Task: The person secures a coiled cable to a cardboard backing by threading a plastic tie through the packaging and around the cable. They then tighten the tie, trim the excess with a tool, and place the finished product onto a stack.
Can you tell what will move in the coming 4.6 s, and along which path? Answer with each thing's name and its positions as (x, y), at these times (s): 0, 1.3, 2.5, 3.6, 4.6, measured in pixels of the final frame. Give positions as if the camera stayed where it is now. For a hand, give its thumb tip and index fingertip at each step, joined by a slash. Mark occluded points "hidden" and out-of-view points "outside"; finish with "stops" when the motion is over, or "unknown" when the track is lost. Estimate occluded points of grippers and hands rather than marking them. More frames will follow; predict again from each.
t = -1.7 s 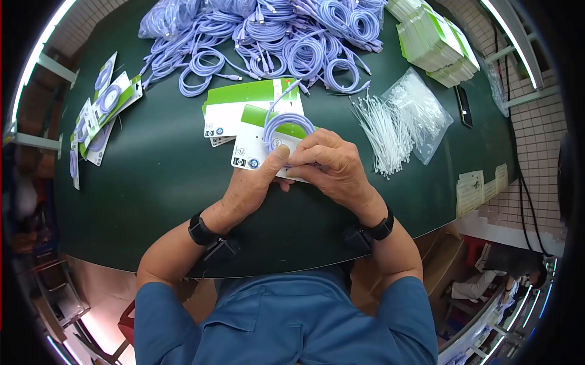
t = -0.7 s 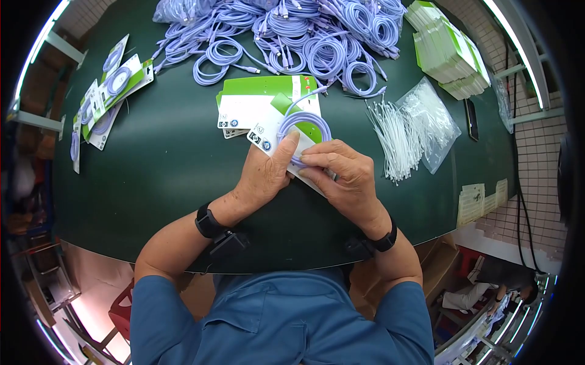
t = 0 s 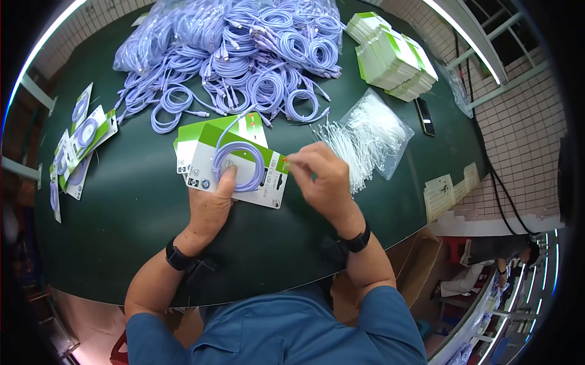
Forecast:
green and white backing card: (239, 167) (248, 172) (251, 175) (254, 178) (277, 225)
coiled purple cable: (239, 167) (241, 174) (245, 181) (251, 184) (286, 238)
left hand: (234, 170)/(229, 154) (236, 174)/(228, 161) (241, 181)/(232, 172) (244, 185)/(238, 177) (267, 228)/(276, 213)
right hand: (289, 171)/(291, 164) (325, 159)/(330, 157) (332, 153)/(332, 152) (326, 151)/(326, 149) (323, 165)/(319, 156)

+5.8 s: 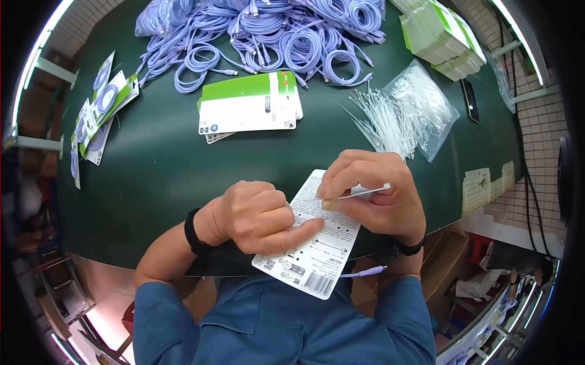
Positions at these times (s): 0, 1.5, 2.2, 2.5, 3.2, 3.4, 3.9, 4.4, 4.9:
green and white backing card: (311, 237) (314, 229) (300, 110) (300, 108) (298, 109) (301, 111) (306, 111) (303, 100) (308, 107)
coiled purple cable: (364, 272) (372, 260) (297, 113) (298, 112) (299, 115) (303, 119) (308, 121) (303, 109) (308, 116)
white zip tie: (355, 194) (323, 178) hidden hidden (284, 176) (295, 175) (311, 161) (301, 137) (304, 138)
left hand: (295, 229)/(315, 220) (301, 218)/(315, 211) (287, 118)/(280, 106) (289, 118)/(282, 107) (291, 115)/(283, 105) (294, 121)/(287, 110) (299, 122)/(289, 104) (293, 111)/(282, 91) (299, 118)/(290, 98)
right hand: (329, 201)/(330, 197) (314, 204)/(307, 191) (304, 164)/(299, 156) (300, 158)/(298, 154) (299, 165)/(294, 161) (302, 157)/(299, 156) (310, 156)/(316, 162) (312, 143)/(307, 137) (315, 157)/(302, 146)

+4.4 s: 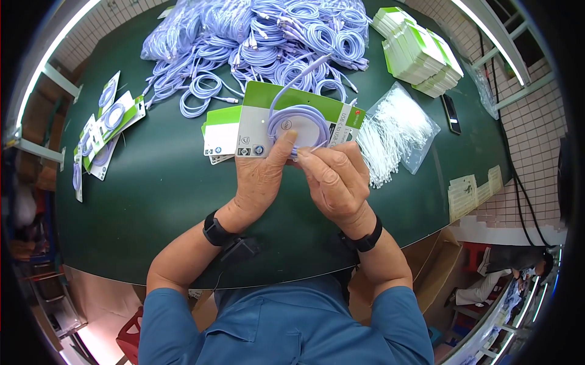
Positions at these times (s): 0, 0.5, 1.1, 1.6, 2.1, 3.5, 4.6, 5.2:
green and white backing card: (298, 124) (302, 130) (300, 127) (293, 121) (297, 130) (302, 122) (310, 132) (309, 130)
coiled purple cable: (298, 131) (302, 137) (301, 136) (289, 127) (297, 132) (302, 127) (311, 139) (311, 140)
white zip tie: (297, 154) (300, 156) (294, 182) (289, 179) (310, 173) (301, 164) (306, 159) (312, 167)
left hand: (290, 133)/(281, 117) (295, 139)/(287, 123) (292, 136)/(285, 122) (280, 130)/(275, 116) (287, 138)/(279, 124) (291, 133)/(289, 116) (301, 146)/(300, 135) (301, 148)/(300, 136)
right hand: (306, 160)/(303, 153) (309, 172)/(299, 161) (306, 171)/(307, 168) (298, 174)/(287, 168) (299, 160)/(301, 152) (300, 183)/(307, 180) (319, 174)/(310, 158) (312, 174)/(313, 174)

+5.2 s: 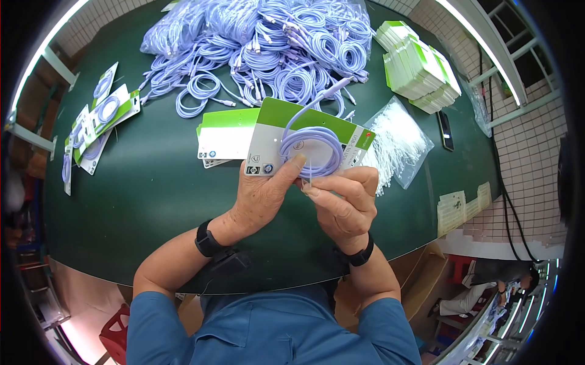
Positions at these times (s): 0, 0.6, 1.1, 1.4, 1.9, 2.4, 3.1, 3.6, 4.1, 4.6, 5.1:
green and white backing card: (309, 142) (309, 142) (309, 142) (310, 147) (313, 150) (313, 150) (325, 175) (332, 180) (317, 169) (316, 171) (280, 170)
coiled purple cable: (311, 152) (311, 152) (312, 152) (315, 153) (311, 154) (309, 160) (320, 184) (325, 189) (319, 172) (313, 170) (278, 173)
white zip tie: (310, 181) (309, 185) (309, 187) (307, 185) (304, 186) (304, 184) (313, 201) (317, 201) hidden hidden hidden
left hand: (300, 160)/(299, 147) (301, 160)/(300, 146) (300, 159)/(301, 148) (302, 167)/(305, 158) (298, 167)/(301, 155) (298, 163)/(301, 145) (310, 186)/(314, 167) (312, 187)/(315, 168) (313, 187)/(308, 156) (310, 187)/(303, 162) (273, 180)/(265, 159)
right hand: (309, 187)/(312, 188) (312, 185)/(319, 186) (311, 180)/(318, 179) (311, 175)/(316, 174) (310, 180)/(312, 171) (374, 141)/(378, 129) (353, 164)/(315, 154) (327, 188)/(313, 161) (325, 167)/(303, 159) (310, 173)/(308, 154) (312, 172)/(312, 158)

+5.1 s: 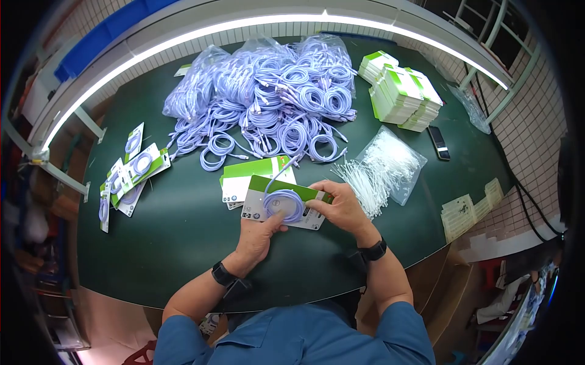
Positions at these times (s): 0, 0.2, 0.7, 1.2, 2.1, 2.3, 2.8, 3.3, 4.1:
green and white backing card: (285, 203) (290, 203) (289, 215) (290, 209) (288, 206) (289, 216) (293, 210) (297, 212) (305, 224)
coiled purple cable: (284, 206) (290, 205) (284, 219) (289, 216) (288, 215) (287, 224) (291, 216) (294, 219) (302, 229)
white zip tie: hidden hidden hidden hidden hidden hidden (286, 202) (289, 204) (299, 213)
left hand: (281, 212)/(274, 197) (261, 215)/(244, 190) (275, 218)/(278, 193) (276, 216)/(283, 198) (278, 216)/(280, 208) (278, 219)/(280, 212) (278, 218)/(280, 213) (281, 221)/(282, 216) (289, 230)/(291, 226)
right hand: (309, 202)/(308, 191) (314, 203)/(313, 193) (302, 214)/(299, 198) (299, 210)/(299, 201) (296, 210)/(301, 205) (294, 211)/(300, 206) (336, 190)/(337, 182) (347, 193)/(350, 192) (350, 181)/(351, 176)

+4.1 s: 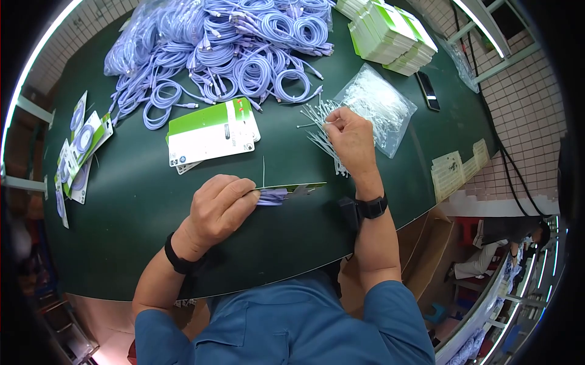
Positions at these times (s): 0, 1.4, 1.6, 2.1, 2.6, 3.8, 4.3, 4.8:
white zip tie: (316, 124) (310, 154) (306, 141) (281, 124) (277, 130) (267, 147) (264, 153) (269, 151)
right hand: (328, 127)/(329, 121) (305, 125)/(301, 122) (300, 126)/(293, 122) (280, 144)/(278, 148) (278, 145)/(278, 151) (260, 161)/(261, 159) (258, 166)/(261, 166) (260, 167)/(263, 167)

